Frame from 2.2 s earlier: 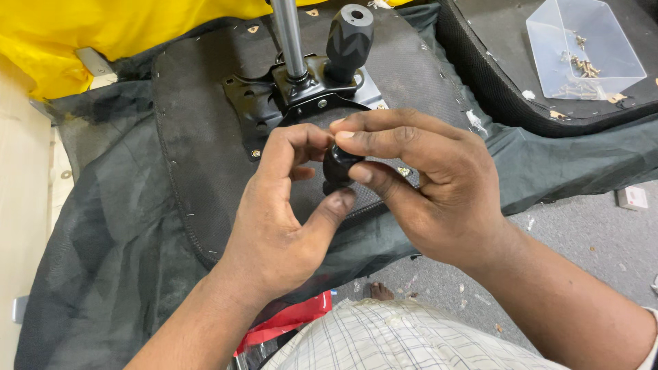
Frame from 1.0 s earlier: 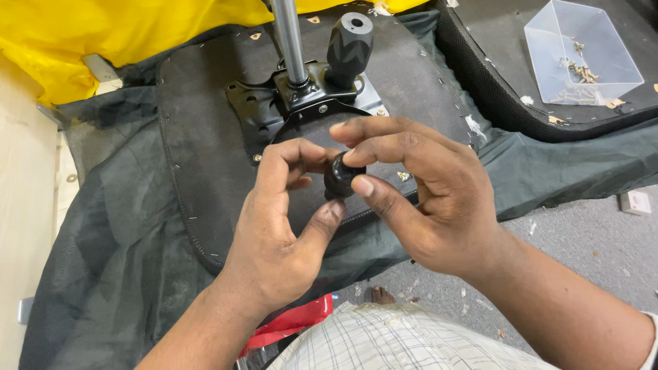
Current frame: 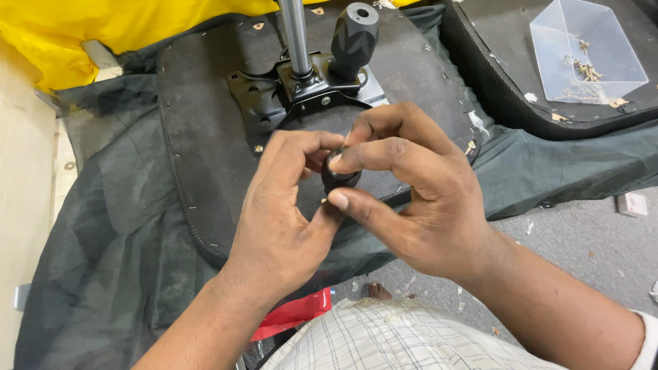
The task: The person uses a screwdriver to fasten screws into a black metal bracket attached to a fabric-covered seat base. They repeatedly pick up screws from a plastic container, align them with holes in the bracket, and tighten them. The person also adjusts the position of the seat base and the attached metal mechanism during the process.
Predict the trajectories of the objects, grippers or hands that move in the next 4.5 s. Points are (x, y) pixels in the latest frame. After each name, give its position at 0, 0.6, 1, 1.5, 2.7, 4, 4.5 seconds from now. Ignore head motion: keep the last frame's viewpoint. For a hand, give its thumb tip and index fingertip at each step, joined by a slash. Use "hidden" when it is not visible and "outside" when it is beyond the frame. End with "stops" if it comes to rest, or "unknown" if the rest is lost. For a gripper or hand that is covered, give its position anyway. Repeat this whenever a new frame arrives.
left hand: (350, 193)/(339, 140) (349, 191)/(329, 135) (343, 187)/(324, 129) (345, 201)/(336, 138) (352, 191)/(346, 140) (366, 183)/(319, 157) (347, 192)/(356, 155)
right hand: (337, 199)/(337, 165) (353, 179)/(350, 150) (353, 177)/(356, 155) (347, 188)/(356, 160) (329, 187)/(354, 169) (353, 173)/(359, 154) (339, 192)/(367, 162)

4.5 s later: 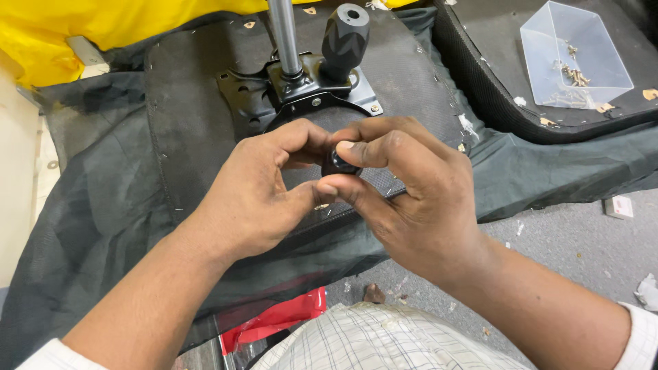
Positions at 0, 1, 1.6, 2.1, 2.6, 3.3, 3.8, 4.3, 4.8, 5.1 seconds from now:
black-handled screwdriver: (340, 162) (324, 176) (342, 176) (334, 184) (353, 165) (336, 192) (345, 175) (338, 166) (339, 162) (330, 172)
left hand: (339, 188)/(348, 152) (343, 196)/(323, 162) (336, 206)/(343, 179) (342, 210)/(329, 212) (326, 212)/(324, 195) (329, 210)/(315, 186) (329, 212)/(324, 205) (332, 208)/(324, 204) (330, 210)/(320, 209) (330, 211)/(319, 209)
right hand: (330, 188)/(358, 159) (332, 193)/(302, 155) (325, 202)/(323, 155) (335, 186)/(341, 212) (367, 110)/(351, 151) (327, 174)/(303, 216) (357, 126)/(334, 188) (355, 121)/(325, 158) (321, 142)/(331, 185) (318, 135)/(326, 183)

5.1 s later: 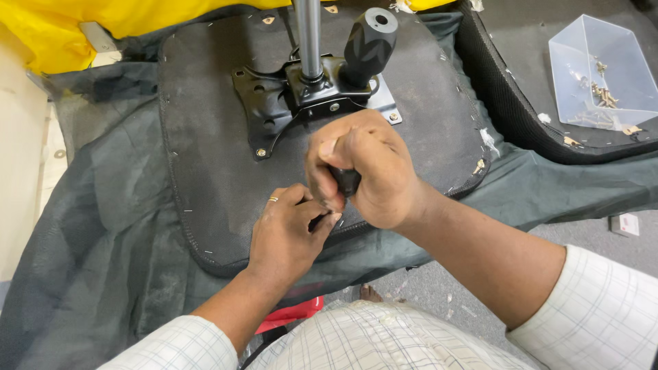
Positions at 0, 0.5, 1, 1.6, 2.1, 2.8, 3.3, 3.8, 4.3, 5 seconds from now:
black-handled screwdriver: (345, 182) (366, 177) (353, 199) (337, 198) (332, 201) (331, 206) (339, 203) (329, 210) (336, 206) (362, 162)
left hand: (338, 217)/(328, 214) (339, 220)/(328, 214) (336, 220)/(316, 216) (337, 216)/(329, 211) (327, 214)/(323, 216) (330, 217)/(332, 211) (331, 214)/(331, 207) (324, 219)/(325, 229) (323, 228)/(327, 222) (321, 246)/(288, 172)
right hand: (336, 144)/(340, 192) (357, 146)/(357, 191) (345, 183)/(332, 209) (327, 166)/(329, 203) (325, 159)/(323, 201) (336, 163)/(317, 201) (303, 177)/(318, 218) (315, 163)/(311, 214) (344, 161)/(313, 204) (376, 120)/(371, 166)

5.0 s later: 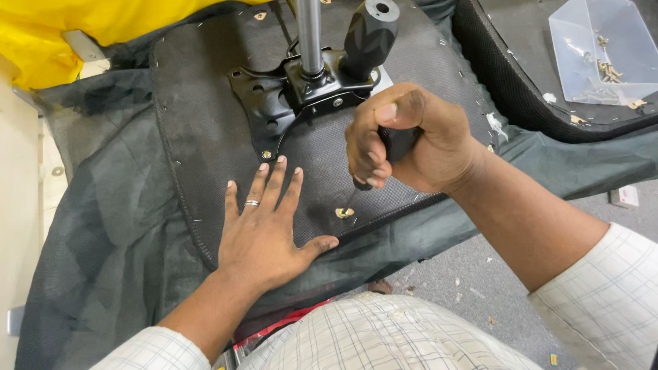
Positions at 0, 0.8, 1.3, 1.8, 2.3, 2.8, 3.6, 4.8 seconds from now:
black-handled screwdriver: (380, 156) (367, 163) (361, 174) (348, 164) (433, 138) (434, 169) (450, 170) (457, 87)
brass screw: (344, 213) (347, 209) (349, 208) (346, 202) stops
left hand: (337, 243)/(297, 169) (342, 237)/(301, 167) (345, 236)/(303, 167) (341, 235)/(330, 187) (327, 231)/(335, 201) (349, 237)/(346, 193) (339, 244)/(317, 181) (338, 147)/(315, 127)
right hand: (393, 110)/(390, 159) (372, 111)/(369, 165) (372, 127)/(353, 172) (356, 115)/(345, 172) (523, 47)/(468, 101) (421, 95)/(420, 103) (435, 115)/(436, 112) (445, 68)/(445, 25)

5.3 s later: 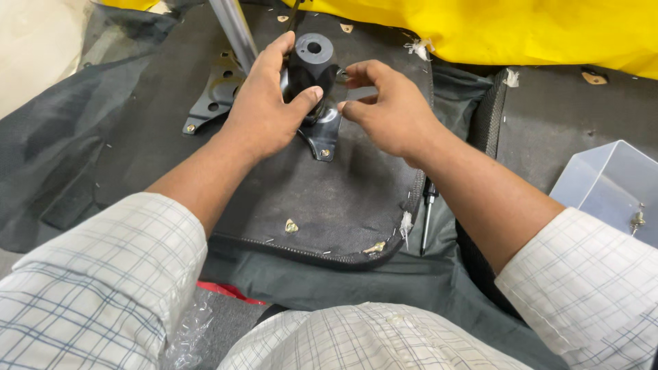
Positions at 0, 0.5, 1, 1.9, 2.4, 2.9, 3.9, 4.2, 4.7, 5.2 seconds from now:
black chair seat base with metal mechanism: (263, 128) (263, 128) (263, 128) (252, 120) (239, 133) (239, 135) (235, 139) (235, 140) (235, 137) (230, 140)
left hand: (315, 94)/(286, 33) (309, 81)/(295, 26) (308, 85)/(277, 33) (244, 1)/(238, 32) (244, 12)/(227, 26) (258, 24)/(239, 32) (262, 31)/(250, 48) (266, 41)/(253, 50) (274, 49)/(265, 54) (280, 54)/(271, 60)
right hand: (341, 110)/(346, 74) (321, 118)/(336, 56) (348, 111)/(355, 69) (393, 120)/(410, 131) (380, 147)/(393, 165) (361, 202)/(382, 212) (400, 134)/(410, 144) (398, 147)/(412, 158) (399, 172)/(417, 186) (394, 193)/(414, 205)

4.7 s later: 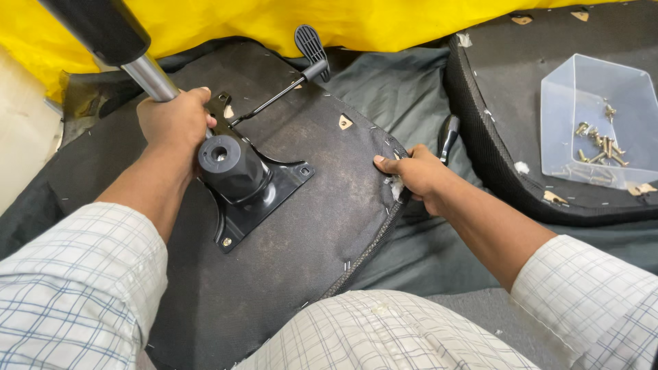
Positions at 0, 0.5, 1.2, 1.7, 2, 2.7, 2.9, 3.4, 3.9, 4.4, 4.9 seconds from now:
black chair seat base with metal mechanism: (206, 192) (202, 199) (205, 190) (207, 184) (209, 186) (214, 190) (217, 187) (223, 183) (225, 189) (233, 188) (238, 179)
left hand: (205, 93)/(198, 101) (213, 94)/(207, 104) (220, 87)/(216, 98) (231, 80)/(225, 91) (234, 84)/(230, 96) (246, 86)/(239, 100) (240, 92)/(233, 104) (168, 131)/(198, 133) (307, 204)/(265, 194) (376, 232)/(352, 201) (364, 225)/(348, 211)
right hand: (376, 159)/(398, 162) (381, 180)/(403, 181) (387, 188)/(407, 194) (384, 196)/(399, 213) (385, 201)/(400, 215) (385, 212)/(399, 226) (377, 216)/(399, 223) (369, 221)/(391, 232) (377, 188)/(394, 224) (387, 183)/(385, 216) (387, 186)/(393, 193)

